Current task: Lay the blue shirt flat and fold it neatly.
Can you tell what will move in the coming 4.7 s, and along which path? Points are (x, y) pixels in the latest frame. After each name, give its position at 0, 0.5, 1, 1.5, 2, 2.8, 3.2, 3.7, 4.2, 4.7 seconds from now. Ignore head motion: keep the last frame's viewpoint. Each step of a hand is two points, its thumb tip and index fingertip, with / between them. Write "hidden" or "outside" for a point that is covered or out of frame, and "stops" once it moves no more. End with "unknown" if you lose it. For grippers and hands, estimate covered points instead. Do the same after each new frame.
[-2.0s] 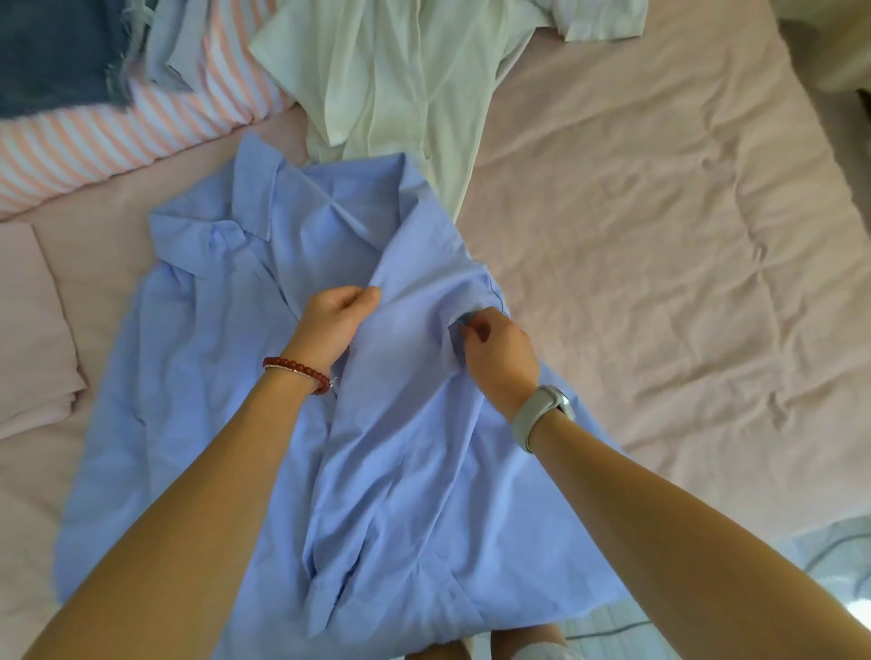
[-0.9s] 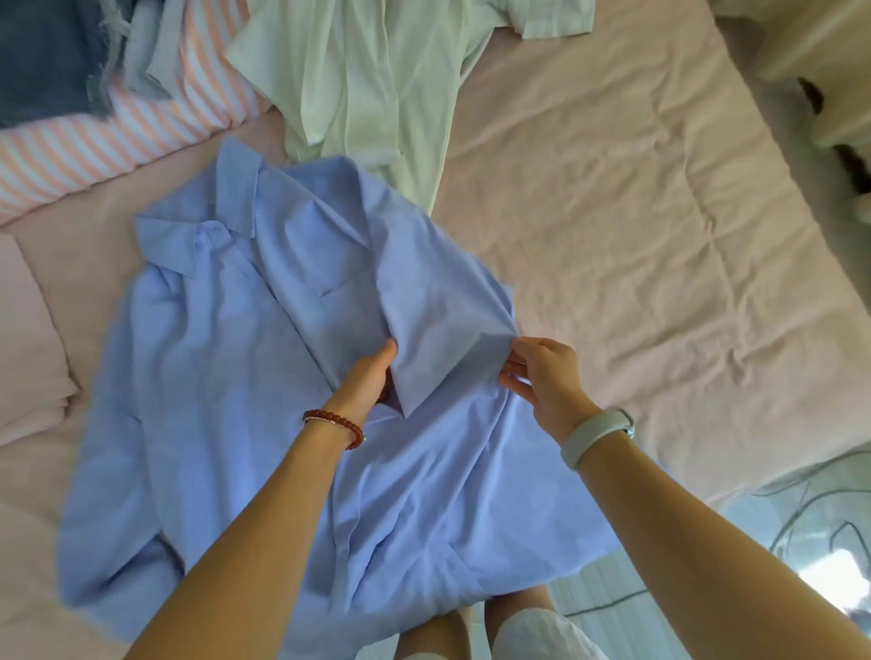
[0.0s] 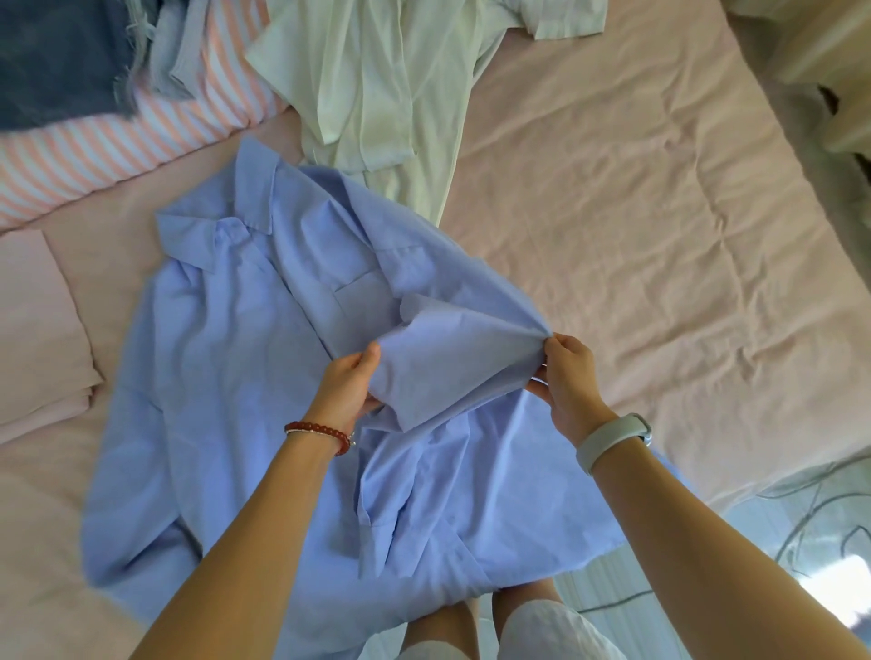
blue button-up shirt: (313, 374) (363, 403) (341, 392) (324, 425) (314, 426) (342, 425) (361, 386) (387, 349) (359, 393) (371, 383)
left hand: (378, 342)/(394, 357) (362, 358)/(363, 379) (351, 409)/(365, 412) (335, 488)/(349, 475) (331, 562)/(338, 551) (320, 361)/(319, 352) (365, 232)/(351, 253) (400, 170)/(383, 166) (351, 283)/(352, 259) (156, 568)/(149, 575)
right hand: (543, 343)/(529, 344) (520, 363)/(512, 380) (457, 398)/(453, 396) (448, 476)/(447, 484) (415, 523)/(405, 534) (471, 365)/(469, 352) (464, 283)/(467, 270) (506, 241)/(504, 221) (438, 304)/(432, 277) (222, 580)/(200, 565)

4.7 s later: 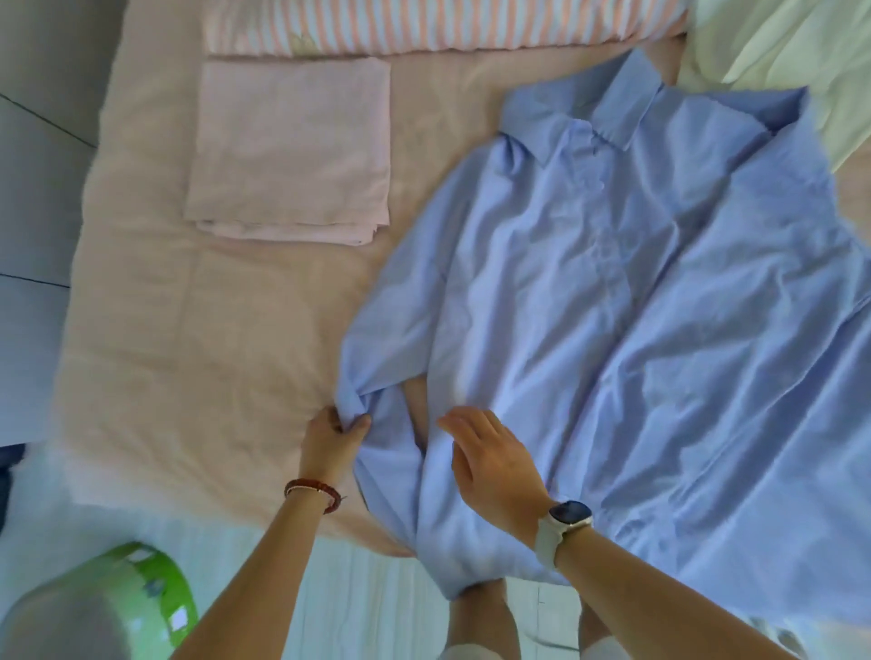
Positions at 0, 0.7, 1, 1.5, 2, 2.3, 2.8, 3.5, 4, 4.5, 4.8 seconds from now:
blue button-up shirt: (626, 340) (585, 354) (610, 333) (637, 352) (633, 341) (639, 344) (669, 354) (640, 339) (625, 319) (628, 291) (671, 330)
left hand: (376, 414)/(353, 418) (309, 418)/(320, 421) (364, 337)/(370, 325) (418, 239)/(421, 241) (481, 184)/(475, 194) (554, 254)/(557, 234) (590, 379)/(585, 290) (579, 342)/(537, 257) (510, 223)/(488, 195) (501, 126)/(494, 146) (555, 190)/(539, 191)
right hand: (461, 453)/(442, 430) (418, 404)/(412, 410) (569, 367)/(571, 364) (562, 400)/(564, 419) (753, 365)/(781, 396) (790, 360)/(798, 348) (870, 361)/(860, 338) (723, 268)/(710, 253) (671, 241)/(652, 217) (696, 111)/(710, 114) (779, 172)/(776, 189)

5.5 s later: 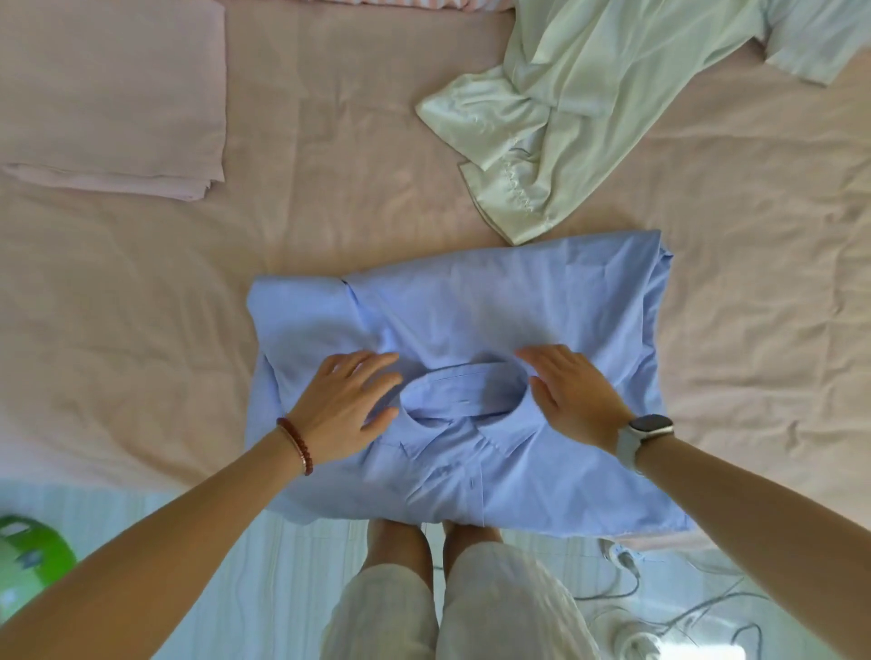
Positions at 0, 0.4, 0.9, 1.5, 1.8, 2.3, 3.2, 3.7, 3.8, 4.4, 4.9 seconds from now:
blue button-up shirt: (463, 374) (462, 387) (467, 385) (462, 387) (460, 367) (459, 281) (451, 333) (455, 336) (451, 337) (457, 328) (463, 335)
left hand: (393, 407)/(384, 395) (409, 473)/(400, 486) (318, 288)/(305, 282) (312, 307)/(300, 294) (293, 246)/(265, 235) (256, 198)/(252, 179) (344, 398)/(333, 340) (398, 365)/(378, 301) (446, 367)/(435, 300) (493, 375)/(482, 300) (466, 344)/(461, 303)
right hand: (536, 375)/(520, 356) (517, 455)/(515, 465) (574, 262)/(569, 231) (594, 252)/(591, 241) (624, 210)/(623, 204) (696, 216)/(692, 194) (482, 403)/(468, 360) (629, 366)/(650, 321) (610, 337)/(620, 290) (643, 337)/(658, 339) (620, 321)/(616, 318)

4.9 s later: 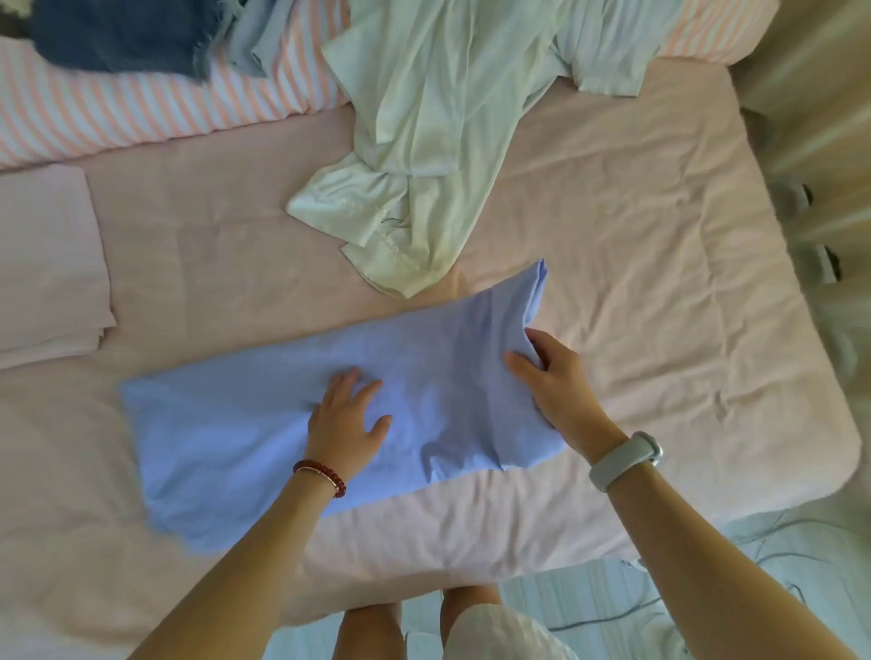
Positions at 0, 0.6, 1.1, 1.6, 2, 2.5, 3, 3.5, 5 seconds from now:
blue button-up shirt: (374, 408) (316, 417) (306, 420) (301, 431) (302, 421) (306, 422) (308, 425) (152, 343) (4, 262)
left hand: (387, 412)/(374, 373) (106, 482)/(141, 477) (156, 467)/(159, 478) (129, 401)/(134, 410) (107, 384)/(101, 375) (209, 453)/(176, 417) (167, 441)/(160, 440) outside (353, 348)/(314, 296)
right hand: (508, 356)/(505, 354) (139, 481)/(129, 482) (281, 396)/(277, 353) (278, 395)/(271, 353) (310, 419)/(309, 370) (390, 525)/(377, 474) (334, 399)/(350, 377) (116, 311)/(121, 287) (378, 255)/(383, 189)

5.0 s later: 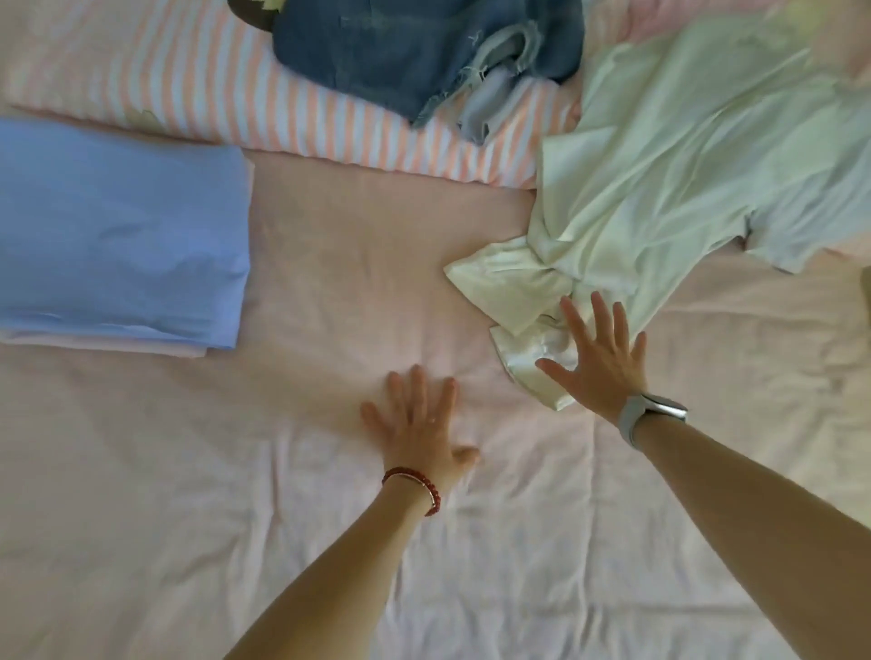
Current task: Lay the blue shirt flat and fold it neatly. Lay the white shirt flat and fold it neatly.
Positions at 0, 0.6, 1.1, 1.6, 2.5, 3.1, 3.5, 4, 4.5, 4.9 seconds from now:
white button-up shirt: (653, 184) (791, 318) (778, 408) (798, 461) hidden hidden hidden hidden hidden hidden
left hand: (477, 440)/(451, 371) (555, 407)/(516, 363) (613, 642)/(610, 656) (632, 546)/(609, 506) unknown
right hand: (539, 355)/(567, 294) (598, 580)/(577, 574) (671, 404)/(709, 353) (688, 616)/(666, 580) unknown

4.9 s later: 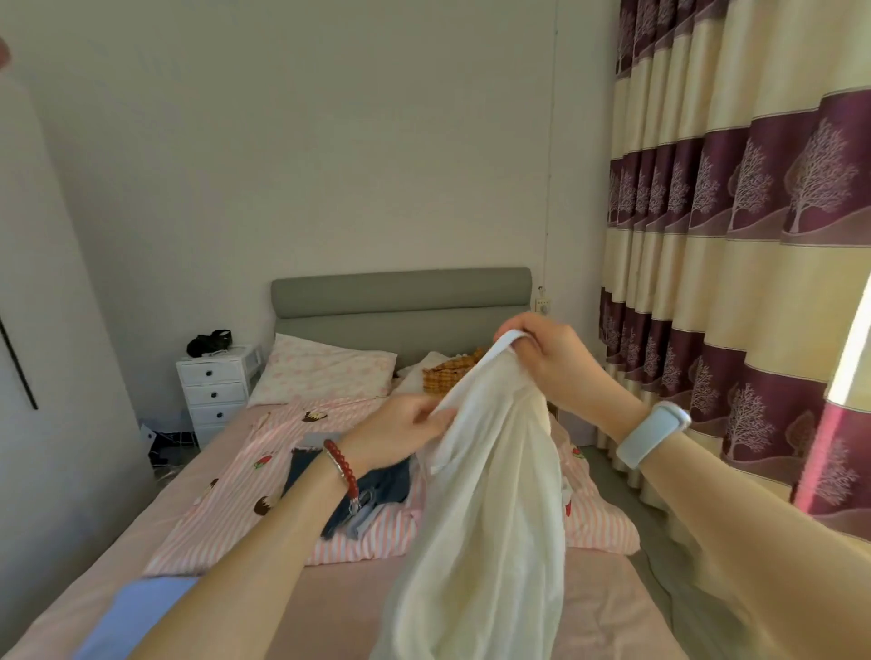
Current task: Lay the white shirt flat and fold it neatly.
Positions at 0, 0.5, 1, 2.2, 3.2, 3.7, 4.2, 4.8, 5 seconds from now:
white button-up shirt: (490, 517) (508, 494) (497, 512) outside (429, 613) (428, 613) (435, 623) outside outside
left hand: (458, 410)/(457, 430) (377, 397)/(385, 413) (397, 458)/(387, 437) (412, 524)/(414, 538) (401, 644)/(380, 619) outside outside outside outside
right hand: (520, 331)/(494, 334) (639, 307)/(615, 301) (618, 385)/(621, 401) (525, 498)/(540, 514) (461, 639)/(461, 621) outside outside outside outside

